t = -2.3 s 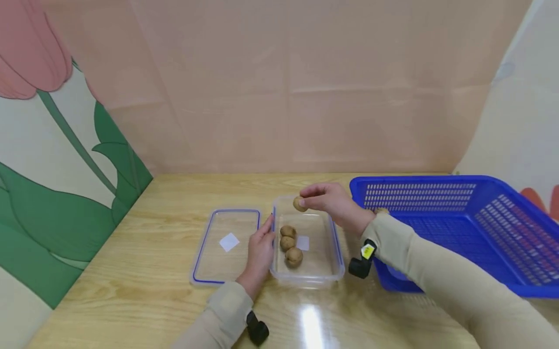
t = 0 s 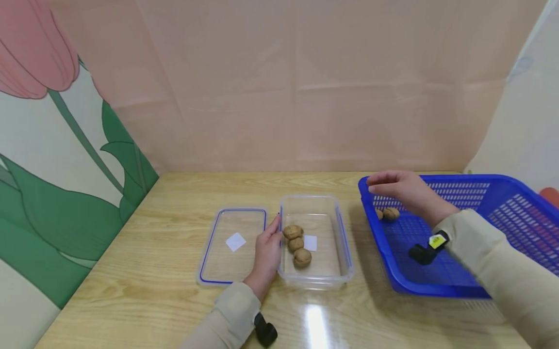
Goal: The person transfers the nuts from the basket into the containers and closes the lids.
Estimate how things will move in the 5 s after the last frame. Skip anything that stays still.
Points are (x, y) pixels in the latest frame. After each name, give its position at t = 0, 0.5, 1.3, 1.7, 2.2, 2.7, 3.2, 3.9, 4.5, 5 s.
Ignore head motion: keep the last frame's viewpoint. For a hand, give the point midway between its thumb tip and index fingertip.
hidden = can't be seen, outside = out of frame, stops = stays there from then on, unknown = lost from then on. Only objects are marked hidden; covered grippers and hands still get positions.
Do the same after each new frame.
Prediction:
walnut: (391, 213) (391, 213) (391, 213) (391, 214) (389, 212) (387, 201) (384, 184) (361, 179) (324, 193) (303, 207)

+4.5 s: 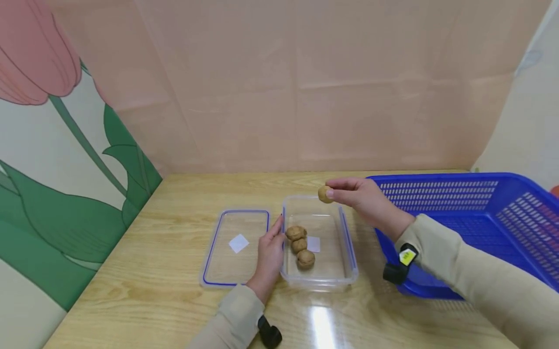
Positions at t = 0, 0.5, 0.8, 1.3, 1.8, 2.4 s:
walnut: (326, 194) (305, 208) (299, 213) (295, 224) (293, 257) (293, 257)
right hand: (337, 189) (315, 203) (308, 210) (303, 221) (308, 214) (342, 187)

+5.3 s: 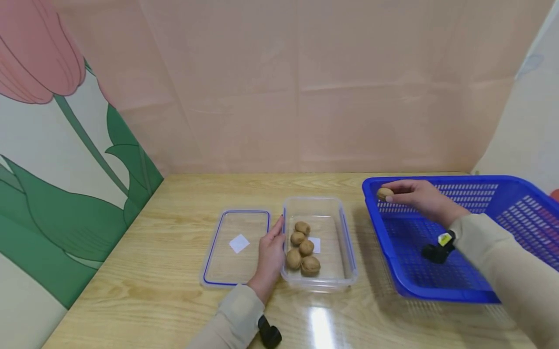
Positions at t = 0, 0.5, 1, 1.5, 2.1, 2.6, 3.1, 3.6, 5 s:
walnut: (385, 194) (382, 182) (355, 185) (323, 198) (300, 223) (298, 236) stops
clear plastic lid with blue seal: (236, 247) (236, 247) (236, 247) (236, 247) (236, 247) (236, 247) (236, 247) (236, 247) (217, 252)
right hand: (394, 195) (393, 183) (368, 185) (333, 199) (310, 222) (309, 219) (297, 203) (265, 220) (266, 238)

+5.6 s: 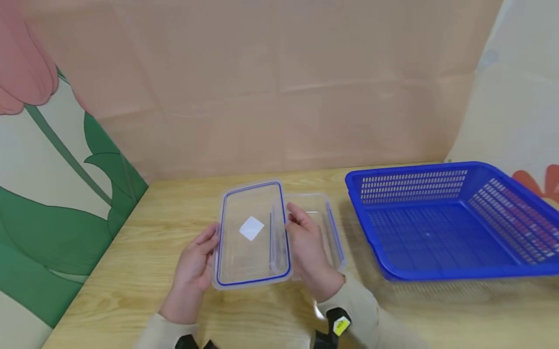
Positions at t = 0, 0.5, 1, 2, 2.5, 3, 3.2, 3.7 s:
clear plastic lid with blue seal: (252, 234) (300, 219) (302, 188) (301, 207) (302, 227) (304, 231) stops
left hand: (225, 230) (273, 212) (273, 197) (275, 217) (279, 236) (283, 239) stops
right hand: (298, 212) (345, 203) (351, 191) (349, 213) (348, 234) (349, 238) stops

